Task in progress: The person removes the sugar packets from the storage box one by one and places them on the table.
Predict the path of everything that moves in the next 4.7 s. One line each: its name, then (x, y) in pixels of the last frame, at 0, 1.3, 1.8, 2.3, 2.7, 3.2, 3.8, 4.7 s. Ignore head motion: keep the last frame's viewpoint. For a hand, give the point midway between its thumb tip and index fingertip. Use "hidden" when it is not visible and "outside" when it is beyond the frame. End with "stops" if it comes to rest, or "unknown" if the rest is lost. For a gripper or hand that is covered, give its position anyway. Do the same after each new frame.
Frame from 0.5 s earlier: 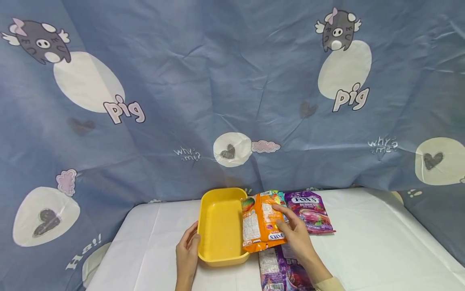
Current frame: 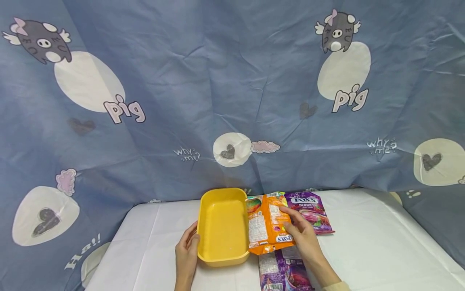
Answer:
orange Fox's candy packet: (270, 223) (288, 230) (294, 234) (302, 239) (308, 243) (313, 247) (320, 254) (322, 257)
right hand: (276, 214) (296, 221) (302, 225) (309, 229) (315, 232) (321, 236) (329, 244) (331, 248)

